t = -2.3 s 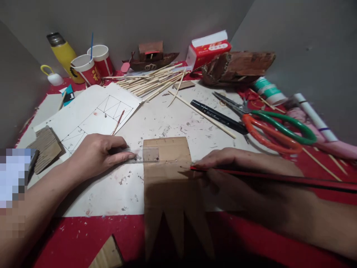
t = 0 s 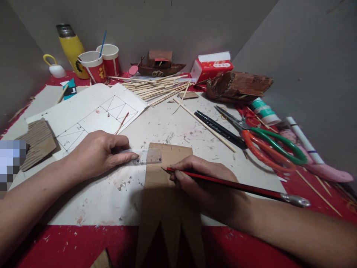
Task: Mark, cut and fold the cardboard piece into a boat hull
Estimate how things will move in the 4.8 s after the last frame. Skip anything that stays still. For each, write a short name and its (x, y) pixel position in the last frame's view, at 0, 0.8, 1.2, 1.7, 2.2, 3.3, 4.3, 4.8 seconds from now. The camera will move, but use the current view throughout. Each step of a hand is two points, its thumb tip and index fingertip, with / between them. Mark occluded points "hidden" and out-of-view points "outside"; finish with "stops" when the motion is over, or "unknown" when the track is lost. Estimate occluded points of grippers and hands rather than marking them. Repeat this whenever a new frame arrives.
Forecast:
brown cardboard piece with three pointed tips: (171, 195) (171, 195) (171, 195) (171, 195) (171, 195) hidden (234, 254) (208, 213)
clear plastic ruler: (136, 157) (137, 157) (136, 157) (136, 156) (144, 136) (287, 214) (239, 211) (196, 201)
red and black pencil: (234, 185) (235, 181) (234, 178) (233, 176) hidden hidden hidden (339, 243)
left hand: (137, 156)/(121, 159) (137, 157)/(125, 158) (137, 156)/(123, 158) (137, 156)/(123, 158) (131, 138)/(128, 144) unknown
right hand: (178, 173)/(172, 177) (178, 171)/(174, 178) (178, 173)/(174, 179) (177, 174)/(173, 179) (235, 175)/(216, 160) outside (314, 203)/(256, 174) (241, 208)/(225, 199)

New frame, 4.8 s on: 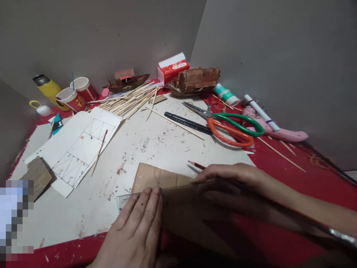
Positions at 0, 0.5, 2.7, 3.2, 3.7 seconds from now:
brown cardboard piece with three pointed tips: (181, 203) (178, 203) (185, 203) (185, 201) (188, 196)
clear plastic ruler: (170, 195) (170, 195) hidden hidden (178, 198)
red and black pencil: (265, 199) (240, 206) hidden hidden (243, 213)
left hand: (179, 251)/(162, 199) (176, 253)/(164, 203) (157, 225)/(153, 185) (163, 238)/(157, 200) (157, 231)/(159, 221)
right hand: (202, 192)/(194, 187) (198, 199)/(194, 191) unknown

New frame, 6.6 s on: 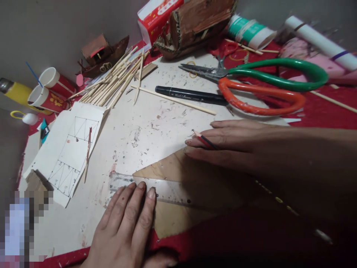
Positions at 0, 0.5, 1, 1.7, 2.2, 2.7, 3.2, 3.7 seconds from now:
red and black pencil: hidden (253, 179) (248, 176) (242, 172) (247, 175) (247, 175) (242, 171) (239, 169)

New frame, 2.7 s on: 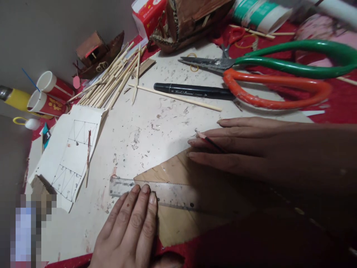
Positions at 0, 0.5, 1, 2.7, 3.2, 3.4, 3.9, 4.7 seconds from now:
clear plastic ruler: (177, 196) (178, 197) (178, 197) (165, 192) (152, 188) (151, 188) (149, 190) (151, 193)
red and black pencil: (259, 180) (254, 176) (249, 174) hidden (175, 170) (175, 168) (170, 169) (202, 167)
left hand: (170, 248)/(154, 200) (171, 252)/(154, 201) (172, 252)/(154, 199) (173, 256)/(156, 202) (178, 256)/(156, 199) (177, 255)/(155, 199) (173, 258)/(155, 199) (169, 256)/(153, 201)
right hand: (230, 186)/(193, 158) (226, 175)/(194, 157) (231, 167)/(189, 159) unknown

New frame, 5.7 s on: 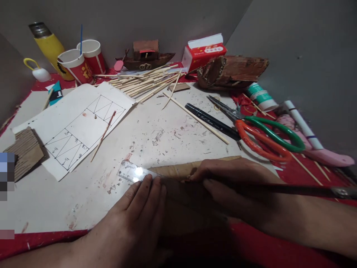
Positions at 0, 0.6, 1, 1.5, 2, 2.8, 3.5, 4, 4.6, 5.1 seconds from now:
clear plastic ruler: (168, 184) (170, 187) (175, 192) (178, 191) (177, 190) (174, 188) stops
red and black pencil: hidden (290, 183) (265, 165) (240, 160) (233, 158) (195, 155) (195, 153) (211, 154) (226, 161) (237, 163)

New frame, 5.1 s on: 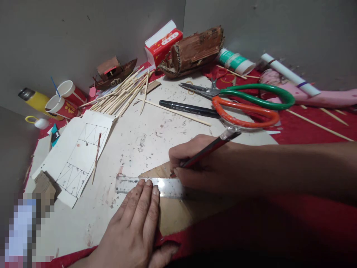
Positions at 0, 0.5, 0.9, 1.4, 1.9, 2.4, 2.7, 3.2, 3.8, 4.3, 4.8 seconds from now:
brown cardboard piece with three pointed tips: (187, 195) (187, 195) (187, 195) (191, 192) (203, 208) (192, 182) (179, 166) (168, 180) (165, 183) (166, 180) (166, 180)
clear plastic ruler: (168, 188) (168, 188) (169, 198) (172, 205) (171, 225) (168, 215) (162, 209) (159, 207) (142, 191) (126, 186) (125, 195)
red and black pencil: (205, 152) (218, 148) (228, 160) (212, 169) (232, 180) (220, 141) (221, 136) (221, 158) (205, 148) (232, 118) (223, 147)
left hand: (175, 242)/(158, 194) (176, 242)/(158, 194) (173, 241)/(161, 205) (167, 233)/(162, 204) (167, 236)/(160, 206) (157, 228)/(152, 208) (150, 223)/(145, 203) (147, 222)/(144, 204) (140, 204)/(135, 187) (129, 183)/(123, 174) (130, 178)/(124, 175)
right hand: (181, 174)/(192, 179) (184, 169)/(191, 180) (186, 157)/(168, 154) (198, 187)/(171, 165) (200, 191)/(182, 180) (179, 151)/(181, 152) (175, 147)/(180, 143) (171, 156)/(188, 162) (179, 138)/(168, 133) (183, 129)/(172, 130) (182, 138)/(168, 141)

